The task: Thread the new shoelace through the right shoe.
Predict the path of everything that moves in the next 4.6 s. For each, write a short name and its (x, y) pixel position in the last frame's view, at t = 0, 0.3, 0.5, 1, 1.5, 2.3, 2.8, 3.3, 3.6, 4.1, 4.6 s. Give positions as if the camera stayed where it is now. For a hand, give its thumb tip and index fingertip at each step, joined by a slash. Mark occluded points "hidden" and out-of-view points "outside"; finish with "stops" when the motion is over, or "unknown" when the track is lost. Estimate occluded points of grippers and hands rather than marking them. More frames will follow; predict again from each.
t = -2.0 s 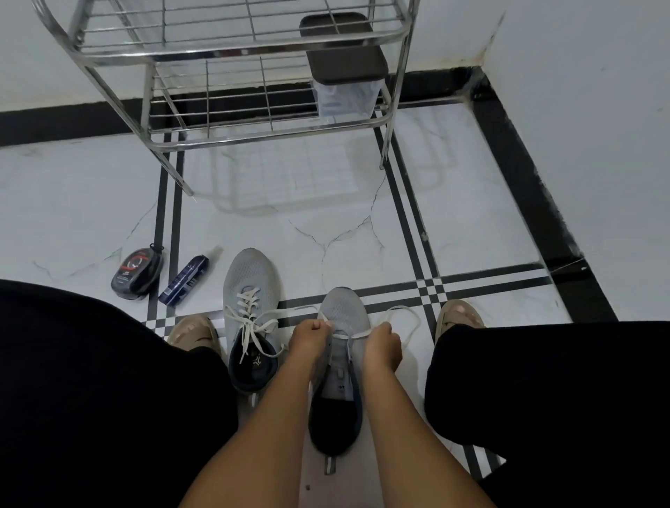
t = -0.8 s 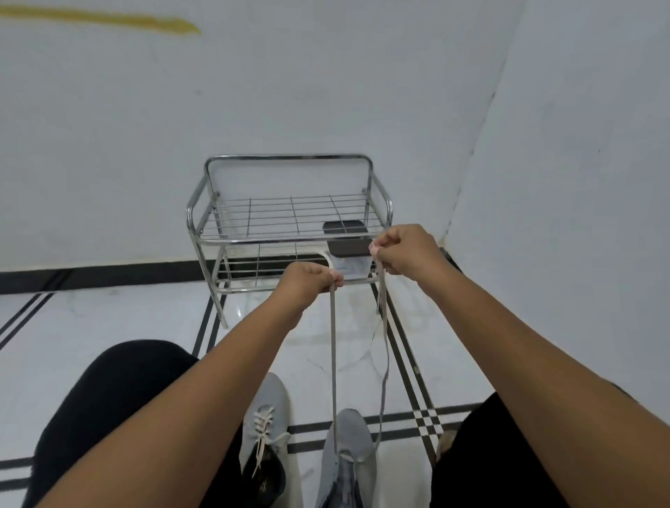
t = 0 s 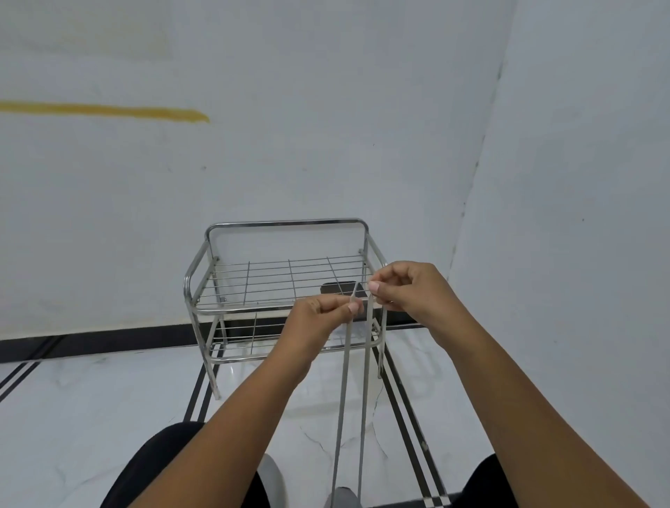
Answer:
white shoelace: (352, 403) (348, 405) (347, 407) (346, 407) (345, 406) outside outside outside outside outside outside
grey sneaker: (343, 499) (343, 499) (343, 499) (343, 499) (343, 499) (343, 499) (343, 499) outside outside outside outside
left hand: (357, 305)/(364, 300) (363, 305)/(368, 303) (365, 305)/(369, 303) (364, 303)/(370, 303) (361, 302)/(368, 308) (322, 504)/outside outside outside outside outside (315, 491)/(310, 503)
right hand: (369, 286)/(370, 286) (363, 287)/(364, 286) (364, 288)/(366, 285) (359, 290)/(362, 286) (370, 277)/(367, 280) (377, 411)/(369, 416) outside outside outside outside outside

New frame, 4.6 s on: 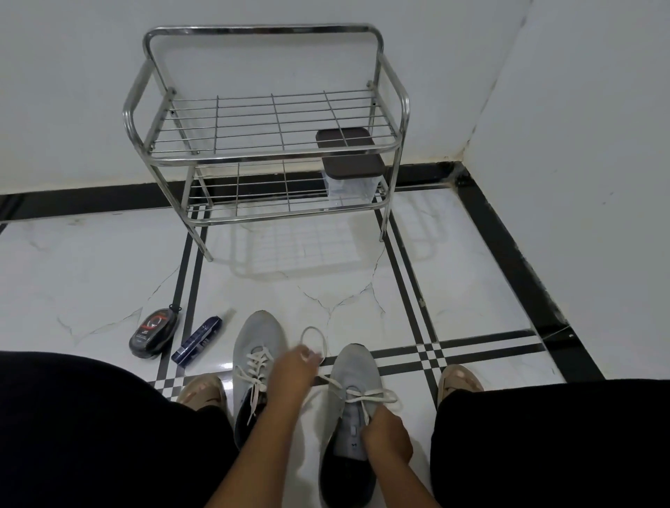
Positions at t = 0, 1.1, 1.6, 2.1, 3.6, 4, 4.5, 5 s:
white shoelace: (356, 395) (347, 399) (351, 398) (342, 398) (345, 386) (343, 387) (344, 391) (356, 398)
left hand: (316, 347)/(312, 355) (322, 396)/(314, 404) (338, 383)/(337, 387) (348, 339)/(355, 350) (341, 343)/(347, 352) (345, 343)/(349, 351) (350, 345)/(350, 351) (350, 397)/(350, 400)
right hand: (369, 417)/(371, 416) (376, 418)/(381, 416) (367, 421)/(376, 416) (378, 329)/(355, 346) (368, 325)/(369, 328) (355, 332)/(358, 340) (362, 338)/(358, 346) (370, 413)/(366, 416)

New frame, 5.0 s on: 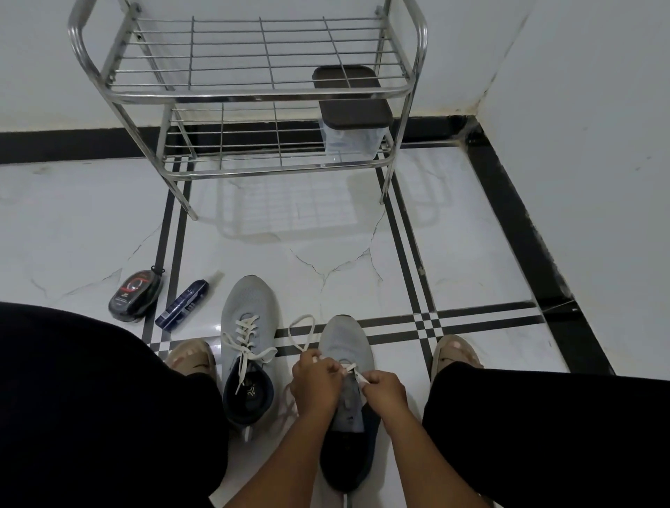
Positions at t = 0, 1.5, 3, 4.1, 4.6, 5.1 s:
white shoelace: (349, 370) (349, 370) (331, 366) (327, 370) (319, 373) (343, 372)
grey sneaker: (348, 402) (347, 401) (334, 396) (336, 397) (337, 398) (344, 397)
left hand: (342, 368)/(342, 371) (334, 383)/(321, 383) (313, 368)/(309, 374) (315, 387)/(321, 387) (314, 385)/(321, 389) (322, 384)/(321, 394)
right hand: (362, 384)/(358, 386) (427, 299)/(425, 302) (352, 369)/(346, 368) (338, 378)/(332, 389) (336, 378)/(326, 390) (353, 381)/(347, 372)

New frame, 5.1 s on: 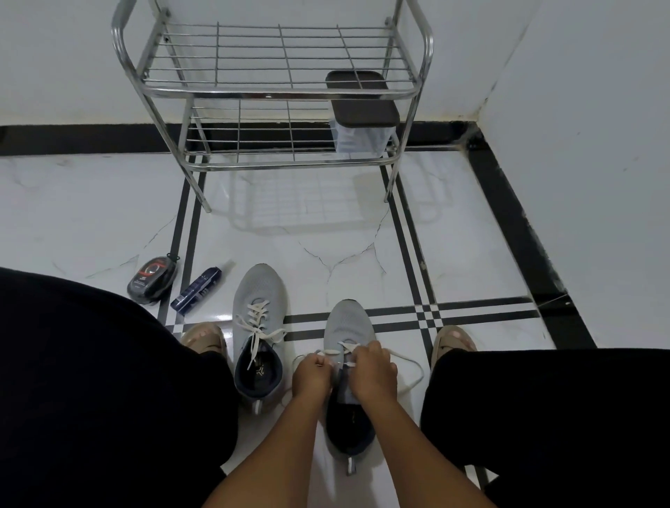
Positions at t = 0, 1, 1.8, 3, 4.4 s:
left hand: (328, 365)/(327, 373) (266, 305)/(274, 299) (264, 298)/(277, 299) (333, 345)/(326, 350) (285, 327)/(284, 330)
right hand: (358, 362)/(352, 354) (384, 387)/(387, 380) (374, 367)/(369, 369) (370, 366)/(366, 366) (433, 335)/(435, 333)

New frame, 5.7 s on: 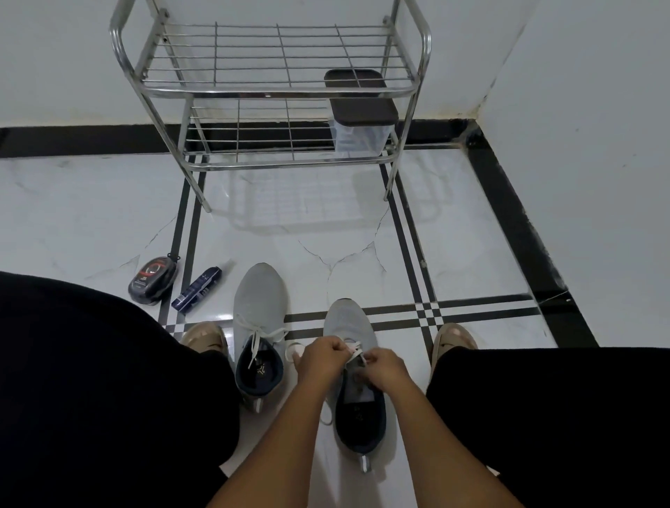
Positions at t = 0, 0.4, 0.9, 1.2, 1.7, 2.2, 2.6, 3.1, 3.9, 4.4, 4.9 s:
left hand: (346, 353)/(349, 360) (347, 360)/(350, 371) (350, 364)/(351, 374) (349, 364)/(353, 374) (353, 356)/(357, 359) (349, 365)/(320, 355) (336, 379)/(315, 365) (330, 365)/(330, 372) (332, 379)/(336, 379) (330, 376)/(334, 378) (333, 373)/(334, 379)
right hand: (359, 369)/(357, 365) (368, 372)/(360, 361) (369, 371)/(361, 361) (370, 373)/(362, 361) (367, 361)/(363, 363) (505, 304)/(494, 304) (378, 364)/(378, 368) (366, 363)/(366, 373) (358, 350)/(355, 352) (354, 364)/(350, 374) (346, 372)/(348, 362)

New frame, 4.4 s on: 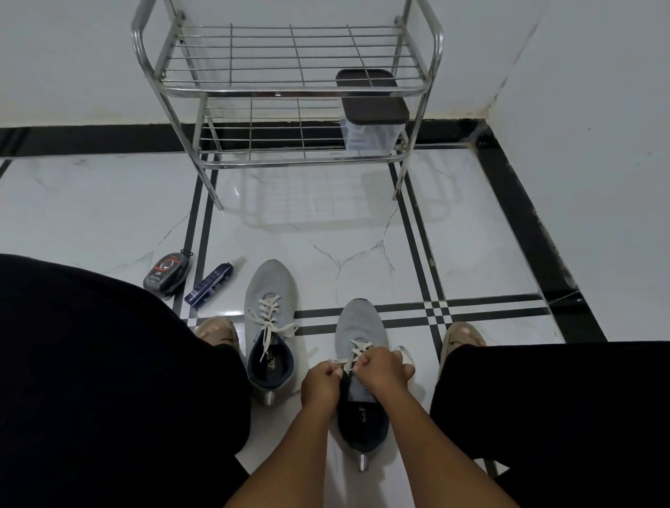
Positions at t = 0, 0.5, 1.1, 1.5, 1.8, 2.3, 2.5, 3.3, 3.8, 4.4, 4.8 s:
white shoelace: (356, 352) (356, 349) (360, 344) (358, 344) (358, 343) (355, 341) (353, 341) (349, 347) (354, 336) (357, 337) (360, 339)
grey sneaker: (361, 376) (359, 376) (361, 365) stops
left hand: (339, 371)/(343, 373) (342, 368)/(344, 374) (305, 302)/(312, 309) (317, 342)/(323, 343) (334, 339)/(329, 348) (325, 349)/(323, 339) (337, 351)/(336, 335) (342, 309)/(344, 301) (308, 336)/(303, 325) (351, 326)/(352, 335) (360, 341)/(358, 348)
right hand: (364, 360)/(359, 369) (355, 367)/(357, 357) (373, 370)/(373, 368) (377, 362)/(375, 366) (380, 361)/(377, 364) (375, 362)/(372, 366) (373, 361)/(369, 364) (350, 321)/(346, 329) (406, 332)/(394, 329) (378, 334)/(372, 328) (378, 346)/(372, 339)

